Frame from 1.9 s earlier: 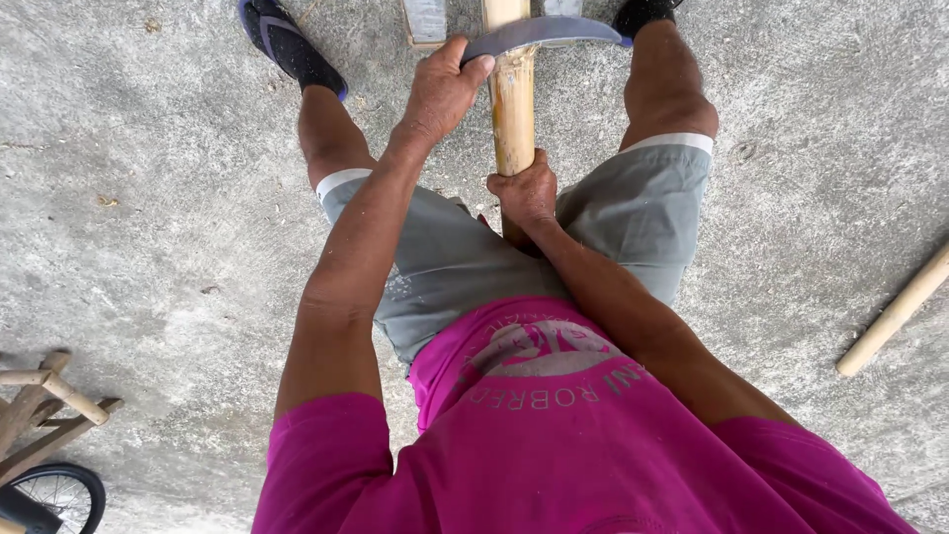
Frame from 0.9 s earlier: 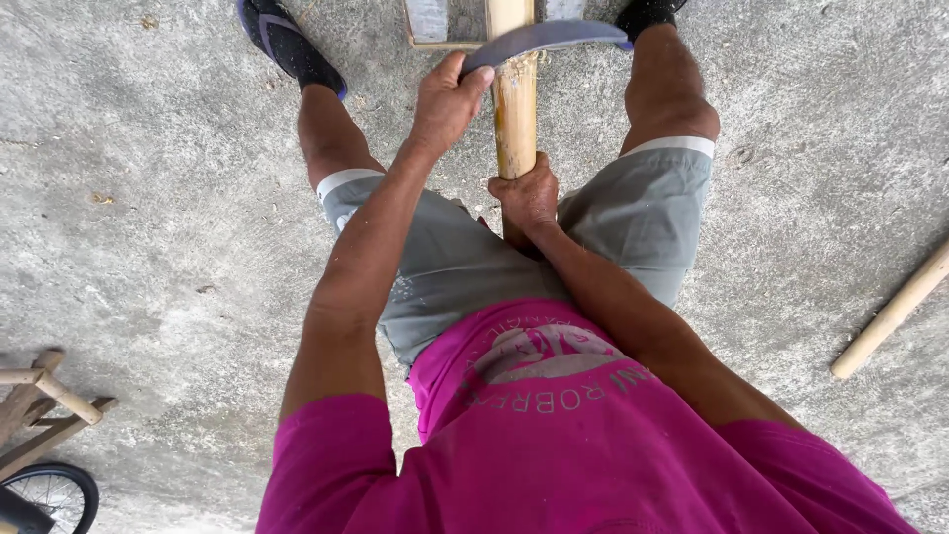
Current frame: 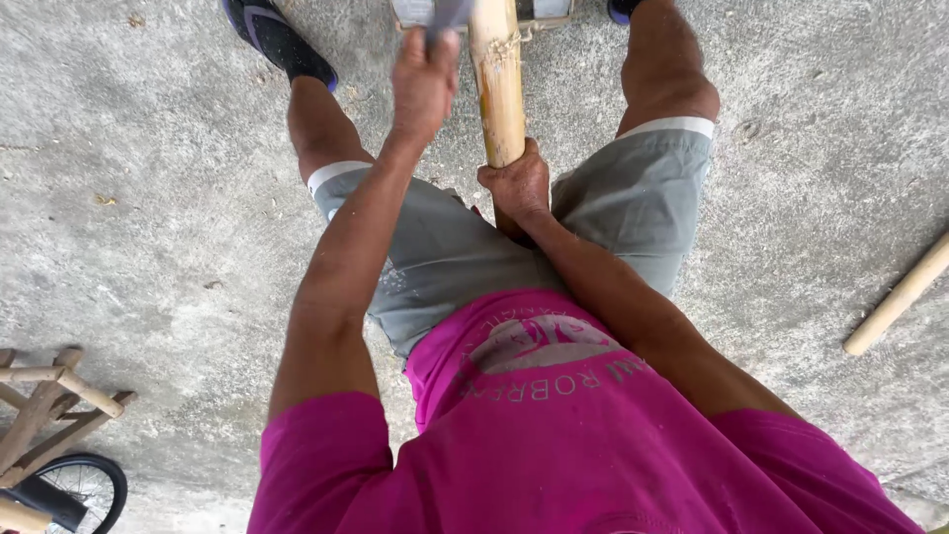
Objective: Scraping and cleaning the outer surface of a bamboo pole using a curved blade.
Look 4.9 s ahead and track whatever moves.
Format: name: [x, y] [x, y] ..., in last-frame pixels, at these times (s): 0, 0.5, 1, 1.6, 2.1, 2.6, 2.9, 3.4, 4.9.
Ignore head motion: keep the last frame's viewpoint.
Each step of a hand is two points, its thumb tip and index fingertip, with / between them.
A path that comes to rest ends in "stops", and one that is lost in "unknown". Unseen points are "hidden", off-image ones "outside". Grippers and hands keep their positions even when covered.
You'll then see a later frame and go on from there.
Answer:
curved steel blade with dark handle: [449, 13] [505, 38] [508, 35] [432, 31] [461, 30] [496, 18] [501, 38] [499, 23] [501, 52]
left hand: [447, 43]/[448, 52] [451, 51]/[446, 54] [468, 62]/[460, 68] [459, 48]/[462, 55] [472, 80]/[471, 95] [468, 51]/[459, 55] [471, 53]/[457, 62] [466, 59]/[457, 72] [476, 68]/[471, 82]

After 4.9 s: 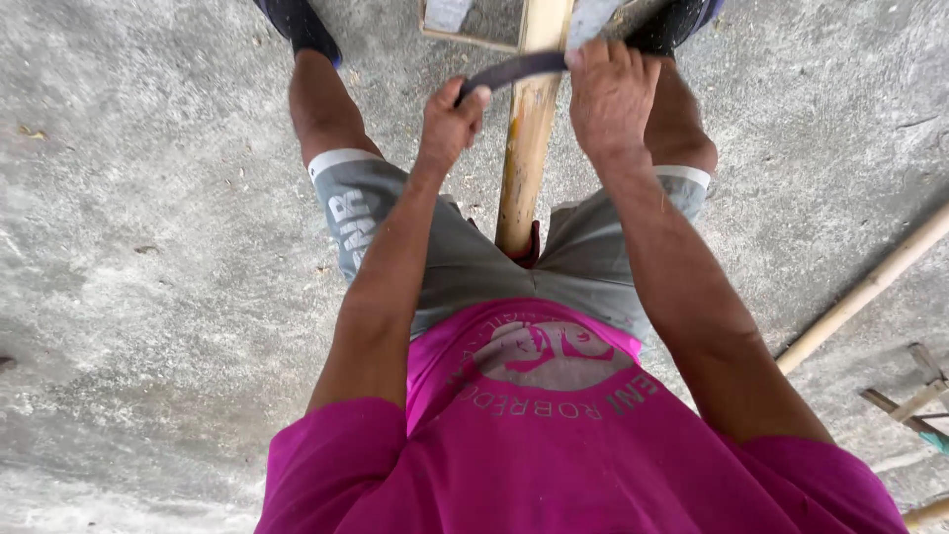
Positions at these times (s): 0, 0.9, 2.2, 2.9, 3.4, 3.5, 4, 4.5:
curved steel blade with dark handle: [516, 68] [472, 119] [462, 45] [462, 75] [467, 89] [468, 92] [465, 105] [530, 107]
long pale bamboo pole: [529, 119] [529, 119] [575, 61] [563, 85] [560, 108] [559, 109] [558, 115] [549, 131]
left hand: [488, 78]/[480, 89] [443, 148]/[438, 162] [458, 111]/[453, 120] [457, 123]/[455, 134] [464, 137]/[460, 148] [464, 141]/[459, 153] [458, 149]/[451, 162] [496, 149]/[489, 164]
right hand: [574, 46]/[590, 51] [563, 60]/[560, 81] [541, 145]/[552, 127] [521, 156]/[532, 139] [514, 162]/[535, 145] [513, 160]/[538, 143] [516, 183]/[552, 164] [511, 188]/[552, 168]

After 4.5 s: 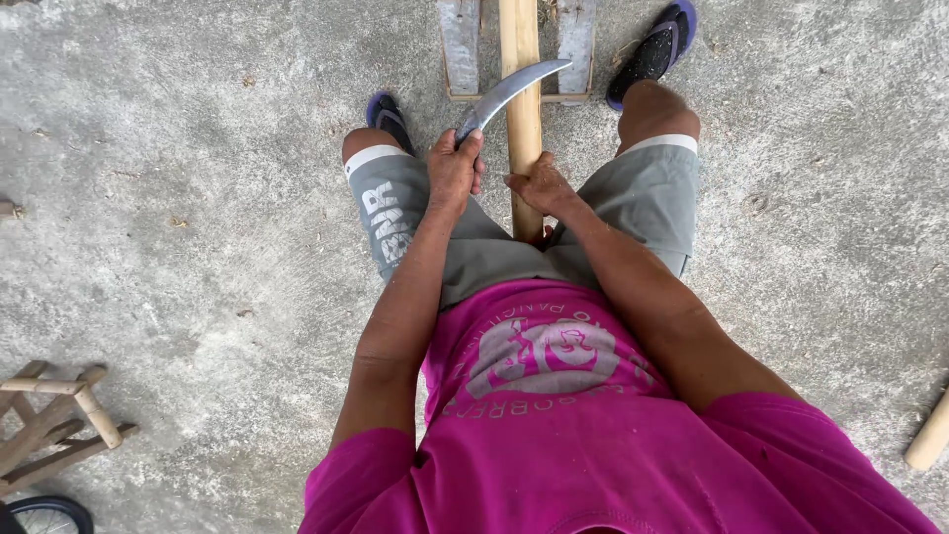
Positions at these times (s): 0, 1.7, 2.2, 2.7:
curved steel blade with dark handle: [501, 93] [452, 35] [470, 36] [501, 69]
long pale bamboo pole: [523, 116] [534, 88] stops
left hand: [479, 132]/[477, 148] [463, 29]/[460, 23] [471, 51]/[460, 54] [480, 99]/[469, 106]

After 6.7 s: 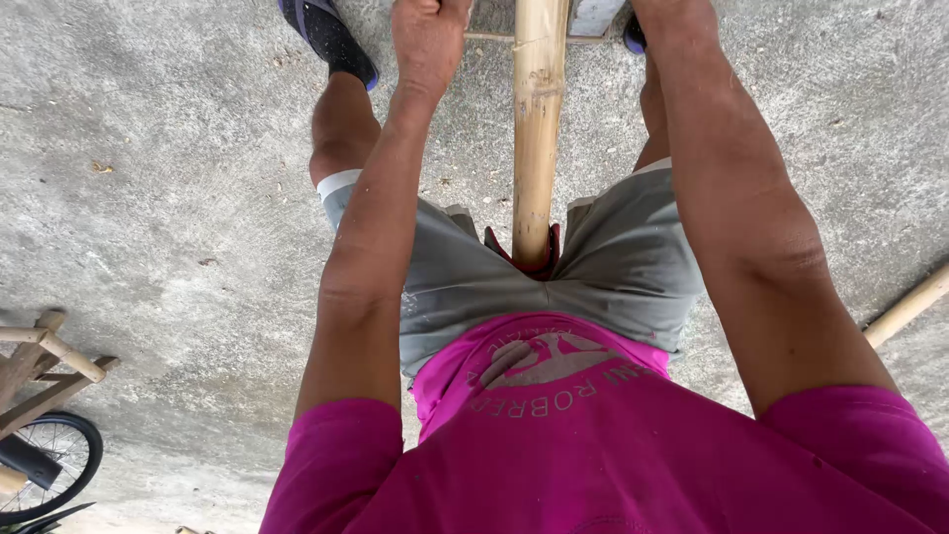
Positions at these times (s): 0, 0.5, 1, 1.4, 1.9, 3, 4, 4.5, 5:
curved steel blade with dark handle: hidden outside outside outside [524, 4] [496, 6] [494, 32] [452, 22] [497, 31]
long pale bamboo pole: [537, 119] [537, 119] [537, 119] [537, 119] [537, 119] [537, 119] [518, 108] stops
left hand: outside/[464, 3] outside [483, 24]/[468, 22] [485, 18]/[473, 29] [483, 50]/[476, 56] [483, 40]/[473, 43] [483, 58]/[481, 62] [482, 52]/[478, 63] [477, 52]/[477, 57]

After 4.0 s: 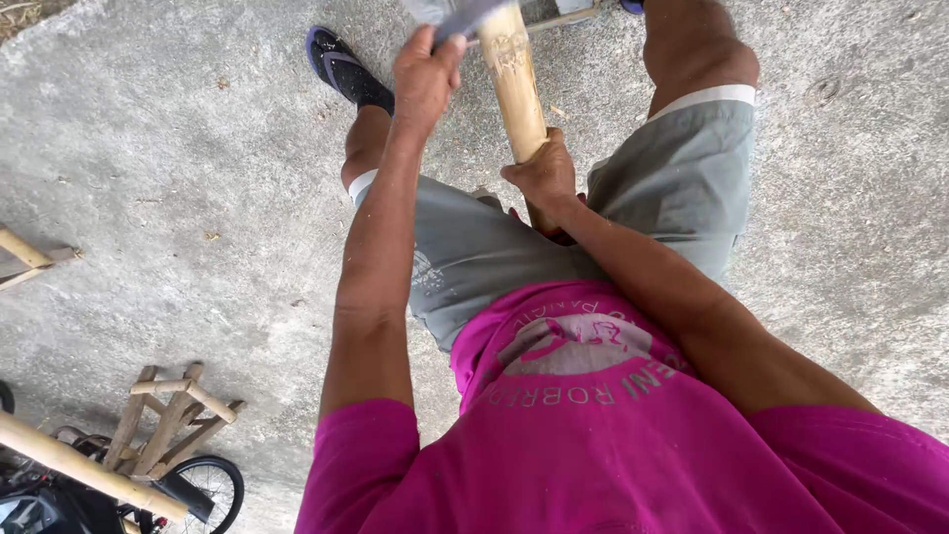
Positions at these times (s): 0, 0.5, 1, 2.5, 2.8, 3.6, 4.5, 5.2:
curved steel blade with dark handle: [472, 15] [430, 15] [475, 14] outside outside [531, 13] outside outside
long pale bamboo pole: [515, 86] [518, 88] [515, 81] [519, 62] [513, 72] [520, 71] [522, 83] [520, 85]
right hand: [501, 181]/[541, 144] [516, 165]/[545, 136] [513, 167]/[544, 134] [513, 173]/[540, 138] stops

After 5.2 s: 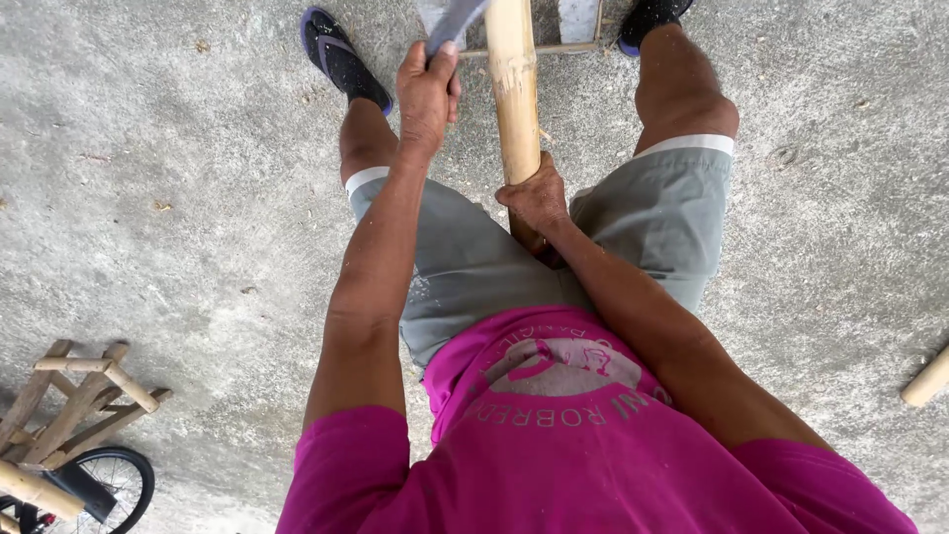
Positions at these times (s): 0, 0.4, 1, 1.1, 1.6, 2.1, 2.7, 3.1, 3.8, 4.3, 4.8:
curved steel blade with dark handle: [460, 15] [530, 47] [482, 31] [526, 45] [530, 39] [509, 15] [510, 33] [504, 40] [502, 57] [499, 51] [501, 41]
left hand: [470, 61]/[469, 76] [481, 72]/[480, 81] [476, 63]/[473, 72] [477, 65]/[477, 68] [484, 66]/[483, 74] [471, 56]/[473, 69] [477, 69]/[478, 81] [482, 82]/[482, 102] [478, 88]/[480, 105] stops
right hand: [500, 192]/[525, 161] [498, 191]/[522, 160] [498, 193]/[523, 160] [499, 193]/[524, 159] [500, 191]/[526, 157] [499, 190]/[526, 157] [535, 64]/[560, 40] [551, 16]/[577, 23] [534, 29]/[563, 28] [532, 11]/[560, 11] outside/[562, 2]

